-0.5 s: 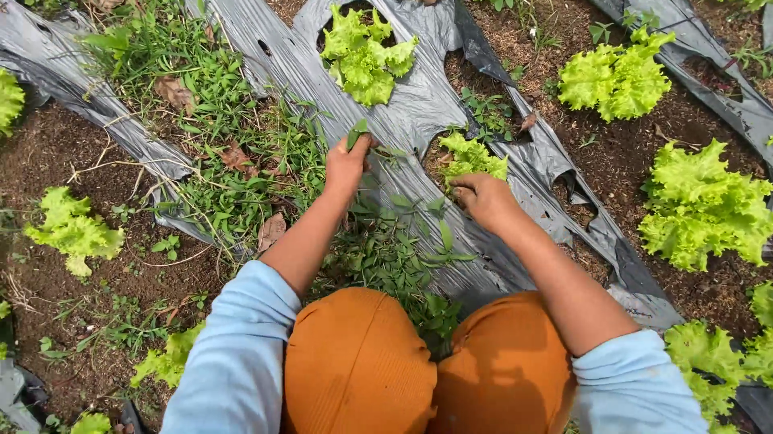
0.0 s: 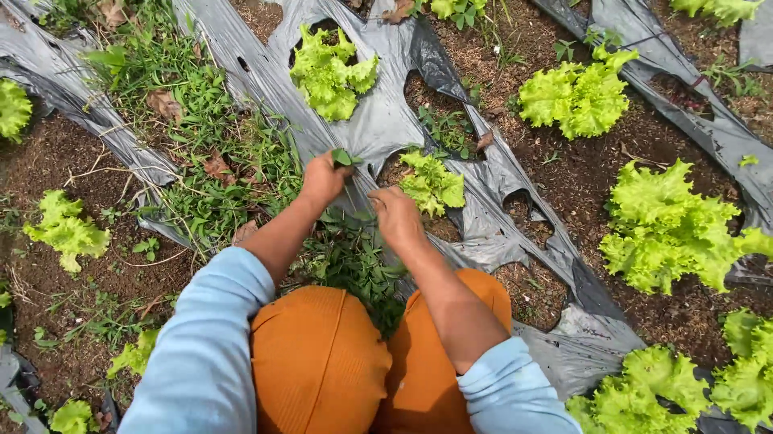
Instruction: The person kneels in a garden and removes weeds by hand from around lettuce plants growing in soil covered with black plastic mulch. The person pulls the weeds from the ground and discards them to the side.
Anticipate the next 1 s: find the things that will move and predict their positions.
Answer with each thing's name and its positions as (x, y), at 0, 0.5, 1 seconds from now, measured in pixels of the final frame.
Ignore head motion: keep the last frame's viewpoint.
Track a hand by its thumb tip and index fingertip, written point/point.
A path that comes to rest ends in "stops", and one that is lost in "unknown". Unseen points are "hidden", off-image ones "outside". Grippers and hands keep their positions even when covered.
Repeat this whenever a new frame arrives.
dark green small-leaved weed clump: (448, 131) (448, 131) (467, 124)
left hand: (356, 175)/(349, 168) (319, 144)/(321, 134) (402, 143)/(386, 140)
right hand: (379, 201)/(368, 195) (466, 149)/(460, 130) (450, 131)/(455, 120)

